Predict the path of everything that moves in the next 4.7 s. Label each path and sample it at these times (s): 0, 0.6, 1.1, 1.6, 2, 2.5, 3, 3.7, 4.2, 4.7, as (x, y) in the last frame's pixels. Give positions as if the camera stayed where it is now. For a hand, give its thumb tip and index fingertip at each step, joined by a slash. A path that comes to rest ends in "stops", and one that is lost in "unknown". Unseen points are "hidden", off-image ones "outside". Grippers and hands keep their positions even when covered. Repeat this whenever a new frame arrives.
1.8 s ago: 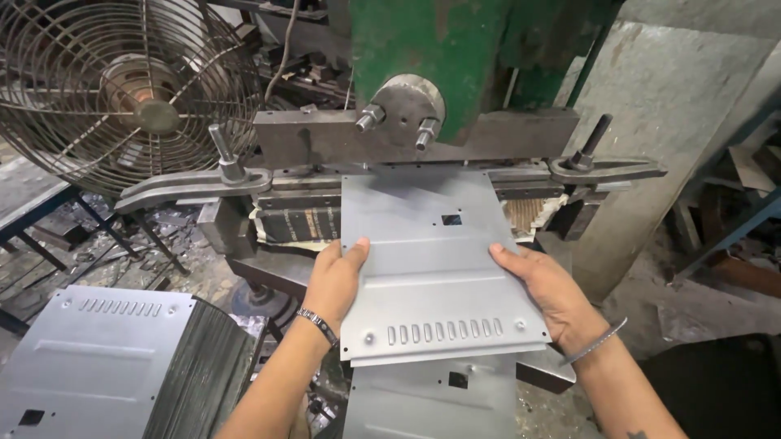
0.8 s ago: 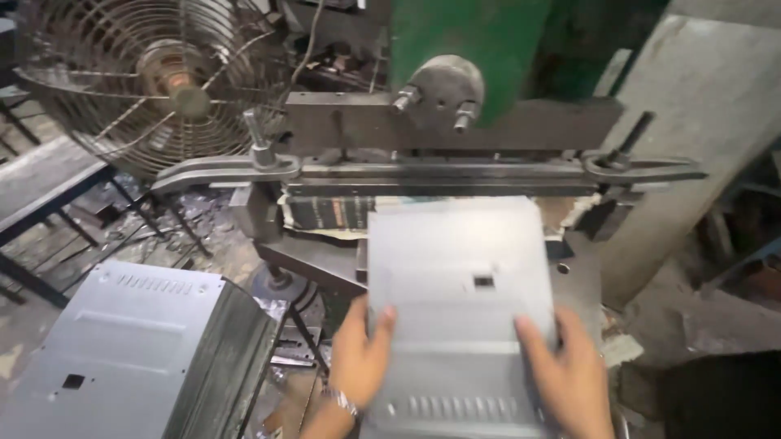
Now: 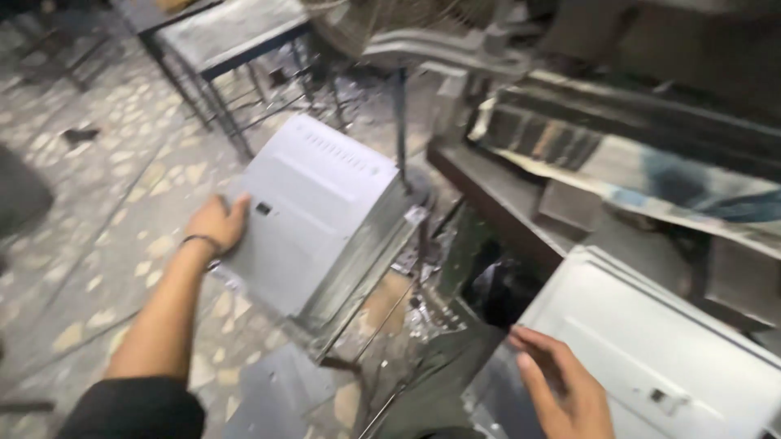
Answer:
grey louvered metal panel: (303, 213) (252, 217) (258, 228) (278, 214) (331, 213) (520, 274) outside outside outside (647, 317)
left hand: (246, 197)/(222, 206) (253, 205)/(229, 214) (261, 213)/(233, 216) (257, 213)/(234, 211) (273, 206)/(239, 191) (303, 201)/(267, 181) (622, 192)/(638, 192) (619, 183)/(619, 182) (603, 206)/(604, 198) (692, 268)/(616, 259)
right hand: (522, 359)/(522, 337) (309, 288)/(306, 283) (305, 298)/(295, 266) (299, 248)/(302, 249) (416, 265)/(405, 248) (591, 334)/(582, 315) outside outside outside/(766, 270) outside/(683, 319)

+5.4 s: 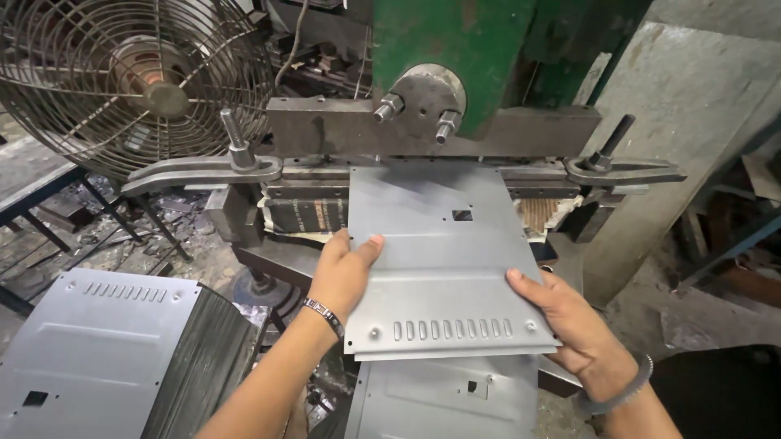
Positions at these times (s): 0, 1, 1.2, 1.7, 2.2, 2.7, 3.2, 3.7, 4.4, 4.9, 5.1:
grey louvered metal panel: (442, 262) (444, 269) (452, 332) (449, 383) (443, 391) (445, 401) stops
grey louvered metal panel: (92, 360) (92, 360) (92, 360) (92, 360) (92, 360) (92, 360) (152, 375) (267, 332) (446, 265) stops
left hand: (382, 239)/(374, 232) (384, 266)/(377, 248) (381, 334)/(361, 298) (382, 391)/(379, 374) (355, 392)/(356, 389) (33, 337)/outside (137, 351)/(75, 352) (76, 359)/(27, 347) (373, 261)/(392, 255) stops
right hand: (515, 271)/(495, 279) (509, 277)/(495, 269) (510, 362)/(541, 336) (513, 412)/(519, 397) (529, 401)/(534, 396) (337, 387)/(329, 371) (213, 376)/(206, 367) unknown

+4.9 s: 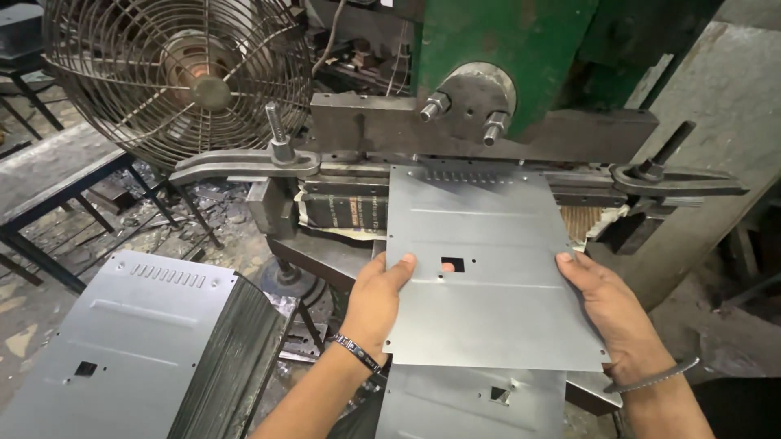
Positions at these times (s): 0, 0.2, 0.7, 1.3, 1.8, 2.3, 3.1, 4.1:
grey louvered metal panel: (486, 268) (488, 268) (488, 268) (420, 370) (440, 316) (487, 268) (489, 273) (473, 391)
left hand: (411, 256)/(428, 252) (413, 256)/(431, 251) (410, 264)/(425, 258) (461, 296)/(443, 298) (461, 303)/(440, 243) (406, 229)/(413, 240) (408, 229)/(420, 229) (391, 369)/(406, 368)
right hand: (563, 257)/(543, 256) (564, 256)/(546, 258) (561, 261)/(539, 263) (607, 307)/(526, 315) (518, 314)/(502, 313) (559, 254)/(539, 260) (562, 253)/(541, 261) (539, 399)/(536, 393)

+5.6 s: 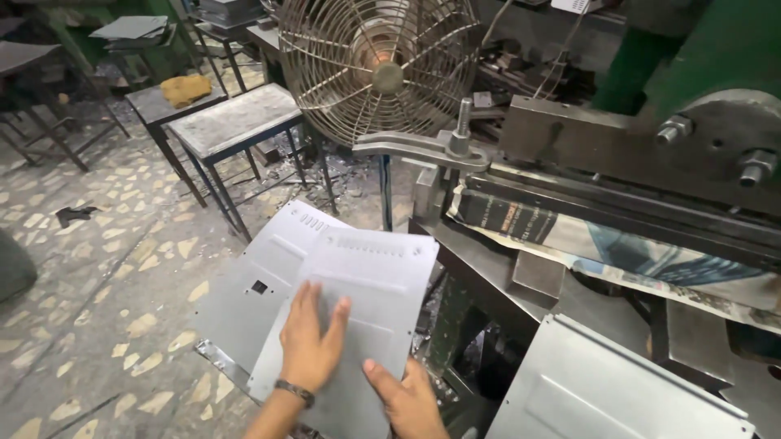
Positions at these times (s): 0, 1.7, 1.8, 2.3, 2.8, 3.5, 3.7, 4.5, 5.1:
grey louvered metal panel: (348, 335) (553, 381) (590, 365) (761, 341) (765, 346) (719, 419) (689, 404) (775, 348) (759, 343)
left hand: (343, 306)/(312, 284) (415, 314)/(434, 322) (483, 324)/(508, 330) (575, 261)/(584, 273) (569, 264)/(570, 271) (606, 248)/(556, 272) (694, 414)/(596, 370) (576, 263)/(548, 258) (572, 261)/(540, 256)
right hand: (367, 364)/(365, 343) outside/(657, 432) (704, 421)/(683, 408) (777, 334)/(726, 340) (765, 336)/(721, 341) outside/(713, 381) outside/(580, 414) (777, 353)/(727, 349) (772, 349)/(723, 348)

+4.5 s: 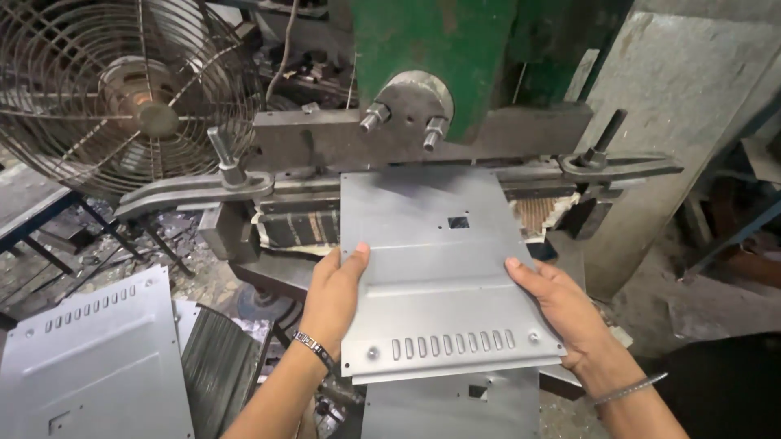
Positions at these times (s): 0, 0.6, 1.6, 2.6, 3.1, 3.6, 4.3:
grey louvered metal panel: (439, 274) (440, 273) (454, 350) (432, 361) (417, 369) stops
grey louvered metal panel: (92, 372) (92, 372) (92, 372) (92, 372) (210, 352) (291, 339) (444, 269)
left hand: (362, 247)/(352, 248) (362, 245)/(350, 247) (379, 344)/(354, 310) (310, 348)/(285, 333) unknown
right hand: (509, 261)/(489, 270) (507, 259)/(487, 270) (507, 372)/(548, 339) unknown

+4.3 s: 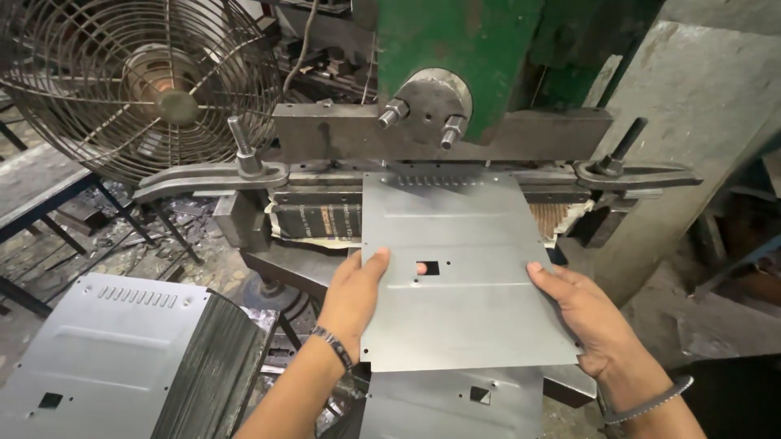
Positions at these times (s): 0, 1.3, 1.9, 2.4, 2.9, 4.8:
grey louvered metal panel: (461, 271) (455, 312) (317, 345) (458, 304) (464, 267) hidden
left hand: (384, 249)/(405, 251) (379, 290)/(384, 287) (472, 375)/(415, 371) (369, 278)/(358, 272) (373, 228)/(374, 250) (210, 312)/(203, 301)
right hand: (532, 264)/(512, 278) (532, 330)/(524, 308) (478, 374)/(446, 372) (529, 296)/(511, 302) (525, 251)/(504, 261) unknown

